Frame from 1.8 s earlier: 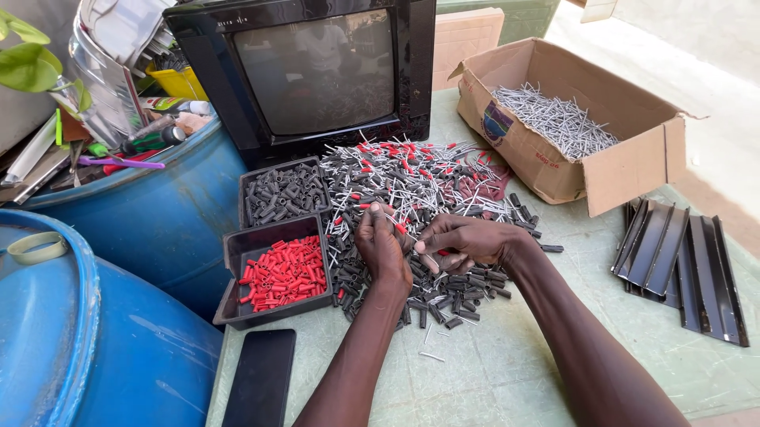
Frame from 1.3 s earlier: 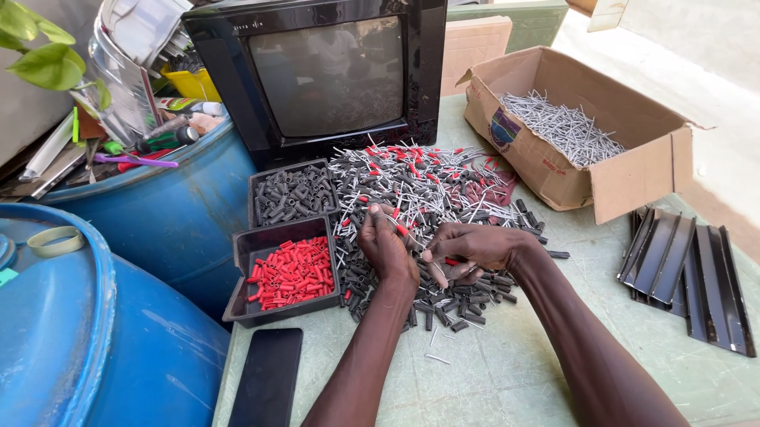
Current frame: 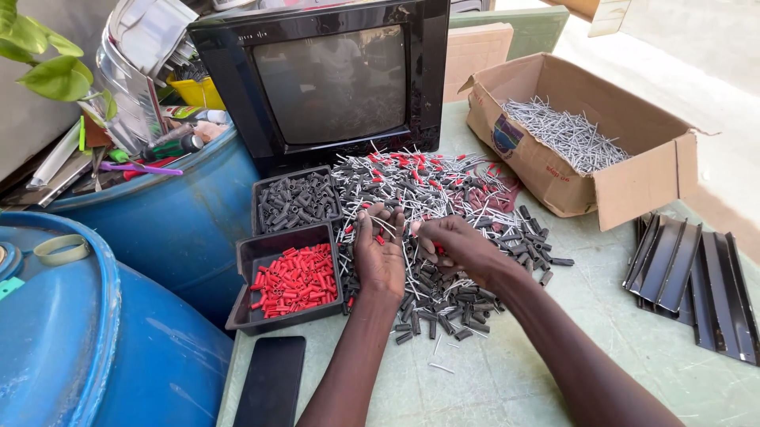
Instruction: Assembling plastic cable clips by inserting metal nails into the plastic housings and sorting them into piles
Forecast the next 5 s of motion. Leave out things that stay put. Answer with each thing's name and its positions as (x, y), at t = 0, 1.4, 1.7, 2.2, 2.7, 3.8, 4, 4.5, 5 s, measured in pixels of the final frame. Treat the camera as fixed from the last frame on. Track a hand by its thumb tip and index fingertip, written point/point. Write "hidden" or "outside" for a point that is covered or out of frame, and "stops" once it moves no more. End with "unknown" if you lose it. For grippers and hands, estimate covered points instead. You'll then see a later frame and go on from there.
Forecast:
metal nail with red plastic sleeve: hidden hidden hidden hidden hidden hidden (402, 226) (421, 229) (421, 224)
handful of red plastic sleeves: (441, 250) hidden hidden hidden (454, 234) hidden hidden hidden hidden
left hand: (363, 211)/(379, 207) (403, 223)/(414, 207) (433, 231)/(436, 218) (444, 241)/(440, 214) (422, 222)/(424, 215) (368, 225)/(374, 200) (371, 226)/(378, 202) (418, 230)/(421, 225) (413, 227)/(419, 232)
right hand: (413, 231)/(423, 252) (465, 246)/(466, 243) (450, 217)/(440, 220) (444, 212)/(436, 210) (424, 240)/(421, 240) (416, 220)/(409, 215) (410, 225)/(402, 212) (424, 232)/(417, 229) (426, 224)/(418, 225)

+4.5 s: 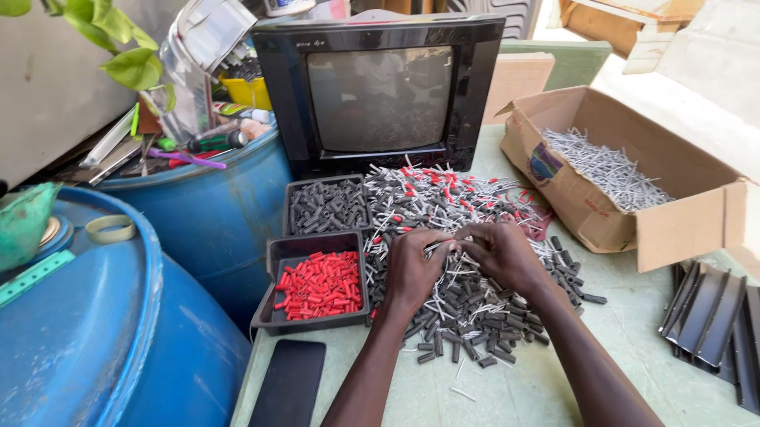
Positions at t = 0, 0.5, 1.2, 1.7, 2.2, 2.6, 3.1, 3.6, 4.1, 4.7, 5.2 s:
metal nail with red plastic sleeve: (452, 243) (454, 238) (452, 239) (431, 240) (422, 249) (443, 234) (433, 237) (437, 240) (448, 240) hidden hidden
handful of red plastic sleeves: hidden hidden hidden hidden hidden (489, 243) (509, 234) hidden hidden (460, 252) hidden
left hand: (452, 243)/(455, 239) (447, 240)/(452, 246) (448, 237)/(452, 247) (429, 232)/(438, 234) (417, 226)/(424, 219) (445, 230)/(446, 218) (441, 238)/(441, 222) (444, 244)/(449, 231) (450, 241)/(451, 226) (431, 215)/(445, 198) (414, 233)/(421, 217)
right hand: (458, 246)/(451, 242) (461, 238)/(452, 238) (461, 242)/(455, 241) (438, 254)/(441, 255) (440, 257)/(436, 252) (453, 240)/(449, 237) (480, 223)/(475, 213) (483, 225)/(473, 232) (489, 213)/(482, 219) (473, 216)/(445, 237) (294, 224)/(306, 248)

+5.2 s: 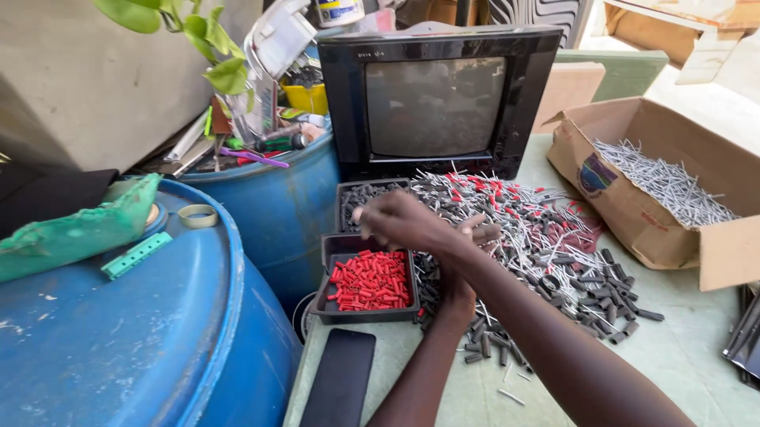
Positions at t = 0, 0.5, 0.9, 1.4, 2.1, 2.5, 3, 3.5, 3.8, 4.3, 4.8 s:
metal nail with red plastic sleeve: hidden hidden (495, 254) (495, 254) (501, 266) (503, 260) (504, 259) (502, 261) (504, 258) (513, 240) (519, 234)
left hand: (460, 232)/(465, 217) (418, 224)/(417, 198) (473, 243)/(480, 229) (481, 253)/(490, 244) (483, 260)/(490, 258) (491, 262)/(502, 253) (492, 266)/(499, 255) (493, 267)/(500, 257) (495, 266)/(503, 252) (501, 245)/(508, 244) (503, 240)/(510, 240)
right hand: (355, 214)/(363, 237) (478, 228)/(476, 210) (509, 264)/(508, 250) (504, 258)/(505, 257) (505, 267)/(506, 266) (507, 267)/(512, 262) (506, 266)/(513, 262) (505, 266)/(515, 263) (506, 262)/(514, 259) (515, 243)/(516, 224) (523, 231)/(516, 224)

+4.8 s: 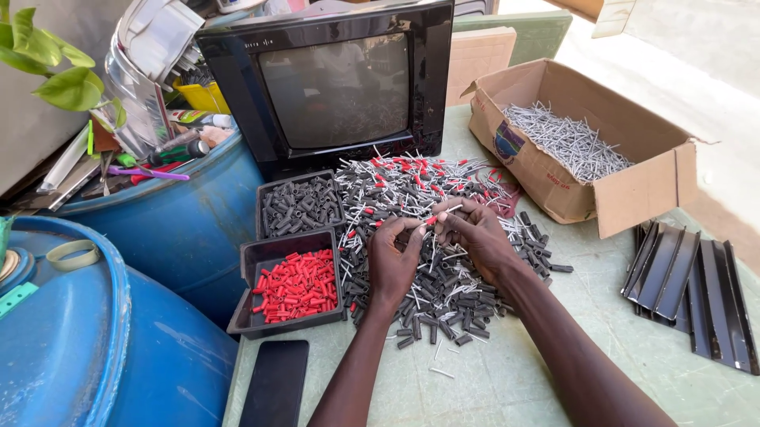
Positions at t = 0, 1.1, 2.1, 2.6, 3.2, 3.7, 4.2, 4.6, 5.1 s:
left hand: (418, 227)/(425, 226) (414, 229)/(420, 225) (417, 225)/(422, 226) (417, 227)/(423, 235) (420, 233)/(425, 248) (426, 236)/(431, 251) (423, 241)/(425, 260) (434, 243)/(438, 265) (413, 231)/(422, 248)
right hand: (437, 215)/(432, 208) (433, 218)/(427, 211) (433, 217)/(428, 209) (425, 225)/(424, 217) (423, 230)/(419, 225) (434, 234)/(428, 223) (420, 235)/(420, 230) (434, 230)/(433, 223) (421, 224)/(417, 231)

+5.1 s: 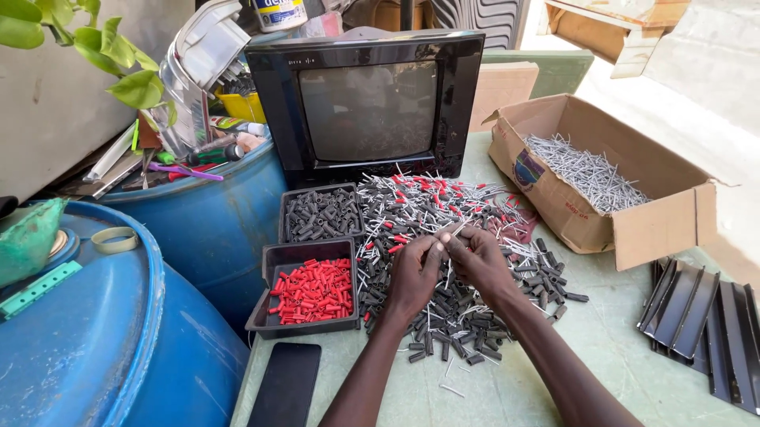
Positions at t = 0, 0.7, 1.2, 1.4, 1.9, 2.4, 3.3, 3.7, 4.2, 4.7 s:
left hand: (436, 244)/(443, 261) (396, 258)/(396, 250) (435, 245)/(439, 237) (435, 248)/(446, 212) (404, 252)/(402, 247) (448, 248)/(444, 247) (450, 248)/(456, 258) (438, 241)/(430, 245) (401, 264)/(396, 265) (413, 243)/(412, 234)
right hand: (444, 238)/(440, 244) (503, 214)/(494, 211) (437, 245)/(431, 239) (453, 231)/(449, 239) (461, 233)/(456, 244) (450, 234)/(450, 236) (470, 224)/(470, 232) (451, 223)/(442, 229) (466, 226)/(468, 246) (440, 243)/(435, 245)

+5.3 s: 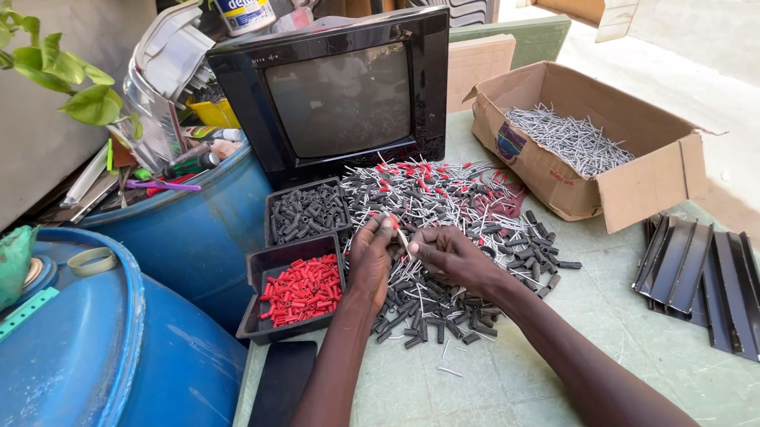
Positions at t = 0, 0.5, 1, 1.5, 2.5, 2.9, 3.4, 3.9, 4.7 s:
metal nail with red plastic sleeve: (398, 229) (401, 230) (399, 228) (405, 228) (411, 238) hidden hidden hidden hidden
handful of red plastic sleeves: hidden hidden (445, 246) hidden hidden hidden (478, 230) hidden hidden
left hand: (390, 220)/(395, 219) (394, 224)/(404, 222) (390, 224)/(401, 224) (407, 223)/(414, 225) (360, 210)/(372, 213) (420, 243)/(425, 240) (416, 238)/(416, 224) (438, 264)/(434, 245) (410, 258)/(408, 245)
right hand: (409, 247)/(413, 262) (412, 246)/(406, 251) (412, 243)/(407, 246) (415, 244)/(417, 255) (424, 256)/(423, 259) (420, 243)/(423, 243) (483, 188)/(462, 206) (278, 264)/(284, 264) (423, 253)/(411, 234)

